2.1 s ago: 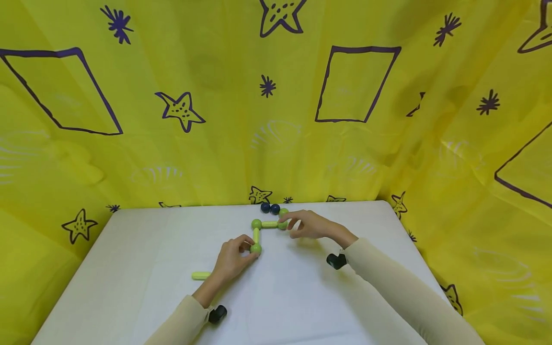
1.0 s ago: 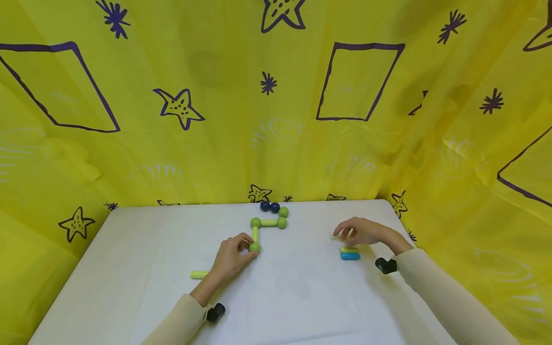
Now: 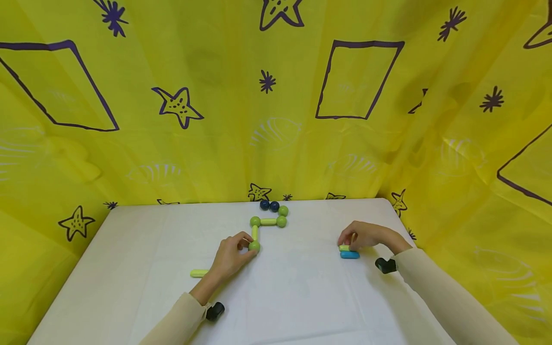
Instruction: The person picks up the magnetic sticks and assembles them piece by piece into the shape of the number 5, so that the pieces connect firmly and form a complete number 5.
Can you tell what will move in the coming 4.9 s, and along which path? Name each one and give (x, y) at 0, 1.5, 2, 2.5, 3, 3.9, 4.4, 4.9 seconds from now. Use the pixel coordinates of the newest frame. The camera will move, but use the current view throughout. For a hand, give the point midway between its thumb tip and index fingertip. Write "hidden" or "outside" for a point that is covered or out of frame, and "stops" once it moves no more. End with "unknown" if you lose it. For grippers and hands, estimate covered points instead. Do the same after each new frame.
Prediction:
light green magnetic stick: (348, 248) (335, 228) (325, 228) (302, 231) (282, 242) (268, 246) stops
right hand: (348, 249) (339, 229) (327, 228) (305, 232) (285, 241) (270, 245) stops

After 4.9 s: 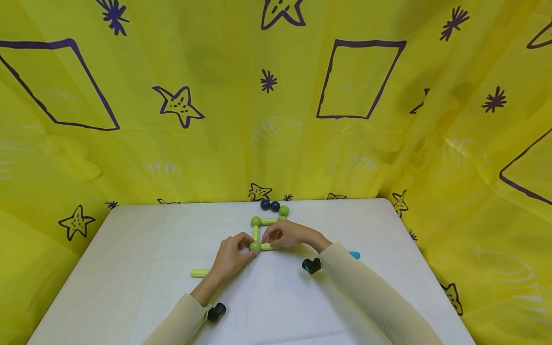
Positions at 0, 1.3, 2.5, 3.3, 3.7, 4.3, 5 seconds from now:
green magnetic ball: (284, 211) (284, 211) (284, 211) (285, 211) (288, 211) (298, 216) (299, 227)
right hand: (271, 246) (303, 221) (288, 210) (288, 212) (292, 212) (303, 217) (304, 230)

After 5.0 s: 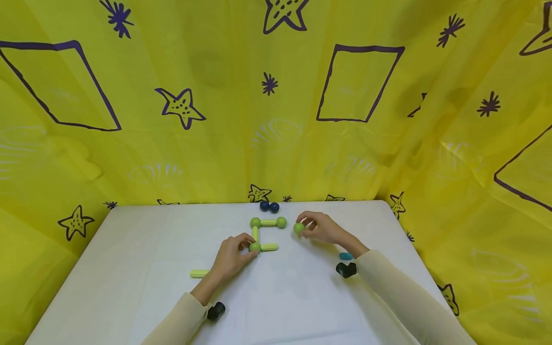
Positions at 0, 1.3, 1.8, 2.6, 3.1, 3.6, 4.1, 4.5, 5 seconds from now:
green magnetic ball: (298, 228) (286, 245) (287, 245) (286, 244) (286, 245) (282, 246) (284, 245) stops
right hand: (303, 230) (289, 246) (290, 246) (289, 246) (289, 246) (286, 247) (287, 247) stops

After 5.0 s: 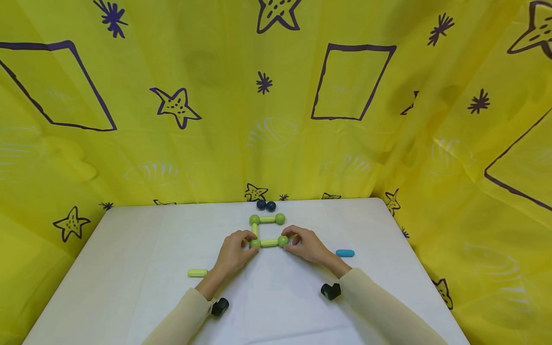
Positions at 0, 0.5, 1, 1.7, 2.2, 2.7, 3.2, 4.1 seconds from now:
blue magnetic stick: (345, 253) (345, 253) (345, 253) (345, 253) (343, 253) (342, 252) (335, 248) (317, 251)
right hand: (286, 243) (288, 244) (312, 242) (338, 248) (342, 252) (342, 254) (337, 248) (320, 253)

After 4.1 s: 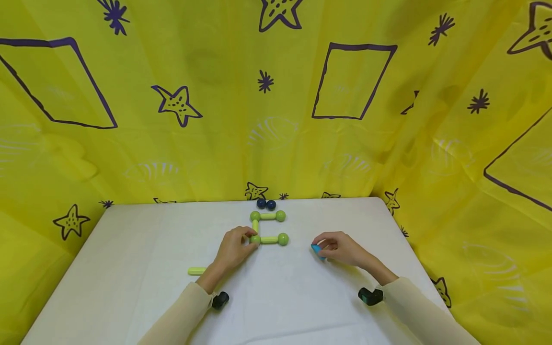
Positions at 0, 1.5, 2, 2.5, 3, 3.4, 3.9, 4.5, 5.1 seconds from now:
blue magnetic stick: (317, 250) (286, 253) stops
right hand: (320, 251) (288, 250) (287, 251) (288, 251) (289, 252) (292, 251) (297, 238) (281, 210) (273, 203)

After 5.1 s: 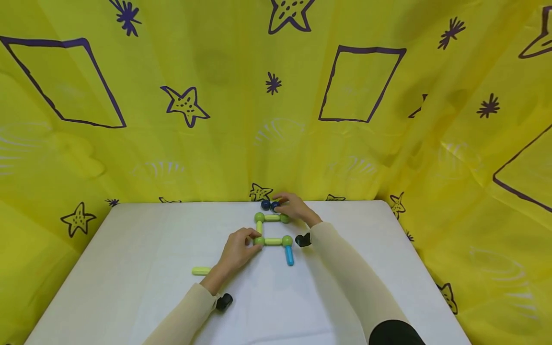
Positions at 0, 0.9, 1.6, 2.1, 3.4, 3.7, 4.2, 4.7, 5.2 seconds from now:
dark blue magnetic ball: (274, 206) (275, 206) (283, 204) (296, 213) (297, 269) (297, 270) stops
left hand: (266, 242) (266, 242) (266, 242) (266, 243) (266, 242) (266, 242) (271, 237) (284, 250) (292, 257)
right hand: (278, 204) (279, 206) (286, 205) (299, 216) (300, 271) stops

